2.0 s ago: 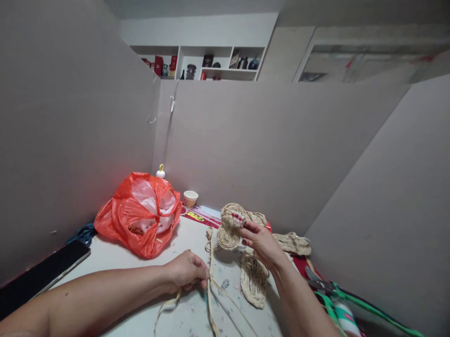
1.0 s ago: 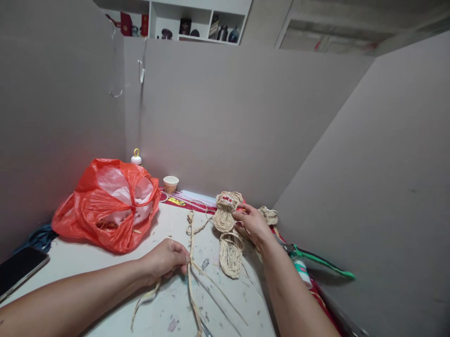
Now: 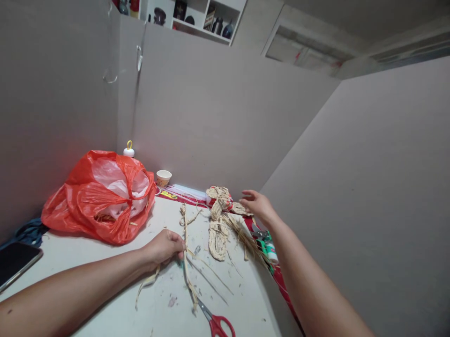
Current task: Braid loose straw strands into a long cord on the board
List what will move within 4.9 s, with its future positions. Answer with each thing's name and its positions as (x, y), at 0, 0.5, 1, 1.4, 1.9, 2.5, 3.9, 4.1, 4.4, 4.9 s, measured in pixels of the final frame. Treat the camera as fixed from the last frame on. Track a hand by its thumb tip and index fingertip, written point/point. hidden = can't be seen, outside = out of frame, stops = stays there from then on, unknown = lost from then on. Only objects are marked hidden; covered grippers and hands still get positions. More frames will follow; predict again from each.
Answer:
woven straw sandal with red beads: (221, 204) (230, 197) (233, 256) (218, 265) stops
plain woven straw sandal: (218, 239) (218, 239) (218, 239) (218, 239) (225, 217) (239, 220) (232, 229) stops
woven straw sandal with strap: (241, 208) (241, 208) (241, 208) (241, 208) (241, 208) hidden (243, 208) (246, 205) (253, 198) (249, 207)
right hand: (238, 201)/(240, 193) (236, 194)/(237, 194) (233, 247)/(224, 230) (225, 233)/(226, 228) (235, 222)/(234, 224) (249, 216)/(251, 222) (245, 200)/(247, 199) unknown

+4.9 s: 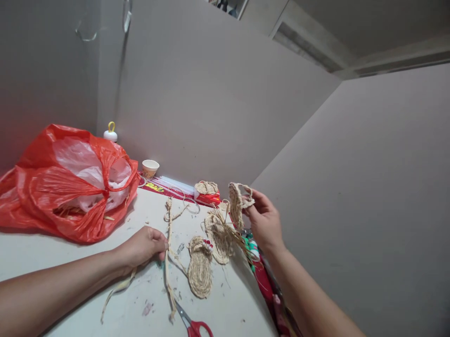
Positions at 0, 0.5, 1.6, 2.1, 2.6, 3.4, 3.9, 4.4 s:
woven straw sandal with red beads: (200, 268) (200, 268) (200, 268) (200, 268) (191, 263) (234, 200) (236, 198) (241, 198)
woven straw sandal with strap: (238, 205) (239, 215) (223, 258) (215, 271) (206, 281) (229, 208) (230, 203) (237, 206)
right hand: (244, 200)/(245, 190) (238, 208)/(232, 199) (234, 249)/(220, 228) (220, 260)/(208, 236) (211, 277)/(196, 235) (238, 202)/(239, 185) (233, 205)/(239, 189) (246, 205)/(247, 202)

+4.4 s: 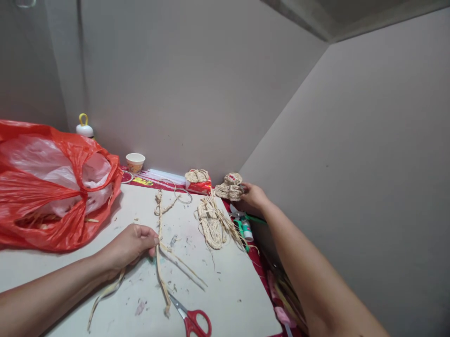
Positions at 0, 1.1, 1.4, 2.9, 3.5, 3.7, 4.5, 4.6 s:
plain woven straw sandal: (212, 223) (212, 223) (212, 223) (231, 185) (222, 181) stops
right hand: (237, 190)/(237, 187) (243, 210)/(239, 203) unknown

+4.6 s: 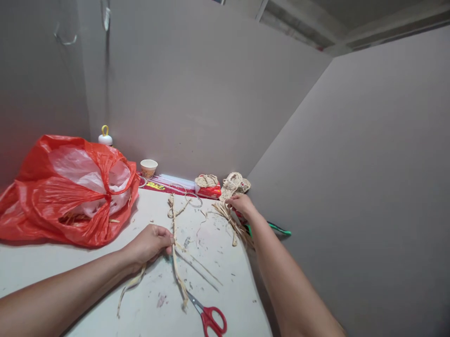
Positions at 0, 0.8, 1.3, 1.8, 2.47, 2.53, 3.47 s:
bundle of loose straw strands: (233, 223) (244, 224) (242, 246) stops
single straw strand: hidden (258, 184) (258, 187) (212, 271) stops
right hand: (227, 198)/(228, 197) (259, 183)/(258, 185) (257, 183)/(255, 183) (266, 233)/(261, 229) (283, 262)/(277, 261) (271, 252)/(264, 251) unknown

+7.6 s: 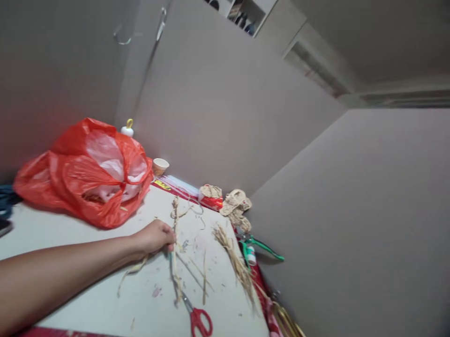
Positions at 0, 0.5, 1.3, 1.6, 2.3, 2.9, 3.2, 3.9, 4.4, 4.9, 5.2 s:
left hand: (178, 241)/(175, 249) (178, 242)/(176, 246) (177, 241)/(175, 246) (179, 239)/(177, 245) (181, 238)/(179, 243) (182, 238)/(180, 241) (180, 240)/(179, 244) (180, 240)/(180, 243) (177, 242)/(177, 245) (180, 239)/(179, 244) (178, 239)/(177, 240)

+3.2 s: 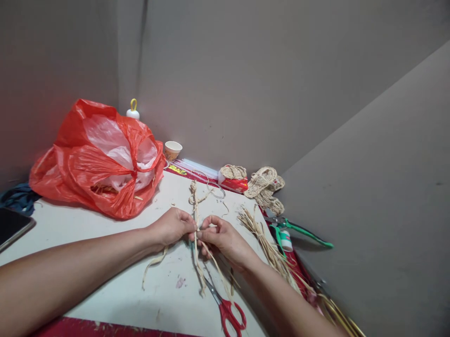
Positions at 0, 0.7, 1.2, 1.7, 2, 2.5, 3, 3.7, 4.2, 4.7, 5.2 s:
left hand: (199, 229)/(198, 233) (199, 229)/(199, 233) (196, 231)/(197, 234) (199, 228)/(198, 234) (197, 229)/(196, 230) (199, 229)/(200, 227) (201, 229)/(205, 229) (200, 239)/(205, 240) (201, 244)/(202, 243) (198, 234)/(198, 246) (197, 234)/(197, 246)
right hand: (196, 232)/(204, 230) (198, 230)/(201, 245) (201, 234)/(201, 248) (196, 237)/(194, 252) (192, 239)/(192, 249) (196, 220)/(197, 235) (198, 224)/(207, 241) (197, 231)/(204, 245) (196, 235)/(201, 246) (198, 234)/(200, 245) (198, 239)/(197, 250)

